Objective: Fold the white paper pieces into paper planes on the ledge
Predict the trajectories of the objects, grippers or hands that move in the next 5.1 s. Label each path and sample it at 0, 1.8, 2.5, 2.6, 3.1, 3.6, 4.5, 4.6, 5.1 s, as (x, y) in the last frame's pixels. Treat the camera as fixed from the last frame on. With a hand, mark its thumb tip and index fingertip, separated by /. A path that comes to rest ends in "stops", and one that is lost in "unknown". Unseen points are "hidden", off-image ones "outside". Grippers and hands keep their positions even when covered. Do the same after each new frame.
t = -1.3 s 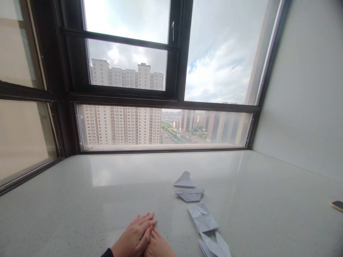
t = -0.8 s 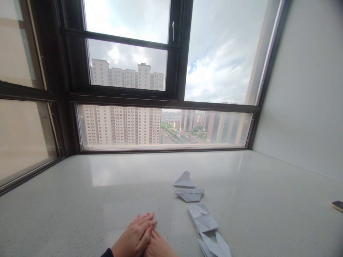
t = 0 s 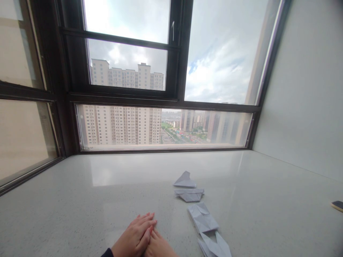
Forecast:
triangular folded white paper pieces: (185, 181) (175, 183) (154, 188) stops
boat-shaped folded white paper pieces: (190, 195) (177, 199) (138, 214) (137, 214) (108, 222) (111, 221) (104, 217) (110, 216) (116, 218)
bunch of folded white paper pieces: (203, 217) (203, 217) (186, 220) (184, 220) (151, 218) (147, 218) (144, 214) (146, 221) (152, 226)
pointed folded white paper pieces: (215, 246) (215, 246) (215, 246) (215, 246) (211, 245) (168, 228) hidden hidden hidden
left hand: (151, 232)/(159, 225) (151, 224)/(156, 229) (152, 230)/(156, 216) (152, 230)/(155, 214) (147, 227)/(149, 208) (143, 220)/(145, 203) (136, 215)/(135, 200) (142, 221)/(144, 203) (154, 246)/(153, 207)
right hand: (137, 244)/(131, 228) (182, 188)/(176, 185) unknown

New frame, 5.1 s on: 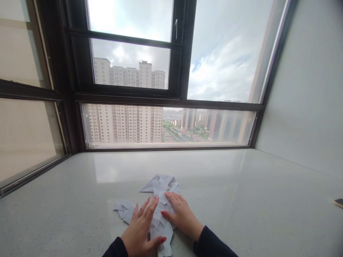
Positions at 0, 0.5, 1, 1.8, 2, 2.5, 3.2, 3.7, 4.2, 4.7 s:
triangular folded white paper pieces: (159, 183) (159, 183) (159, 183) (159, 183) (159, 183) (159, 183) (158, 185) (160, 191) (161, 196) (163, 195)
boat-shaped folded white paper pieces: (125, 211) (130, 211) (132, 212) hidden hidden hidden hidden hidden hidden hidden
bunch of folded white paper pieces: (160, 218) (160, 218) (164, 219) (165, 218) (163, 217) (165, 222) (168, 224) (162, 226) (163, 226) (156, 222)
left hand: (161, 236)/(159, 201) (138, 207)/(136, 192) (154, 217)/(151, 192) (147, 239)/(166, 209) (143, 225)/(156, 200) (159, 229)/(162, 207) (162, 242)/(169, 217) (142, 227)/(157, 208) (140, 221)/(155, 203) (199, 250)/(191, 207)
right hand: (162, 214)/(165, 195) (166, 200)/(168, 189) (168, 196)/(168, 191) (167, 194)/(166, 191) (169, 190)/(168, 193) (166, 194)/(163, 192) (161, 195)/(160, 185) (164, 191)/(164, 189) (173, 187)/(171, 186) (194, 179)/(190, 176)

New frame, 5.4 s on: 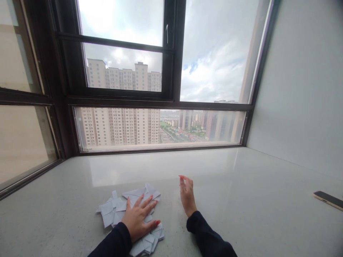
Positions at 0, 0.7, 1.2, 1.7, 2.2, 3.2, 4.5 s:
triangular folded white paper pieces: (137, 195) (110, 192) (112, 188) stops
bunch of folded white paper pieces: (130, 220) (100, 216) (99, 211) stops
left hand: (159, 224)/(160, 203) (128, 208)/(131, 193) (156, 232)/(160, 212) (157, 231)/(158, 210) unknown
right hand: (183, 180)/(180, 177) (178, 181)/(173, 181) (159, 196)/(156, 195) (155, 201)/(150, 202) (156, 197)/(151, 198) (154, 208)/(150, 199) (152, 212)/(149, 200)

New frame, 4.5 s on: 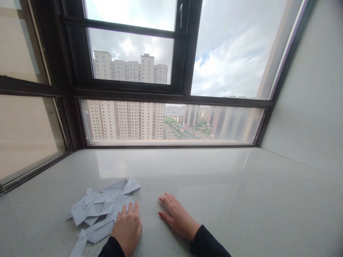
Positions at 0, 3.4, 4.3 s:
bunch of folded white paper pieces: (103, 212) (144, 218) (139, 217)
left hand: (134, 220)/(137, 206) (136, 217)/(136, 197) (130, 197)/(135, 192)
right hand: (160, 215)/(157, 201) outside/(150, 202) (158, 231)/(151, 230)

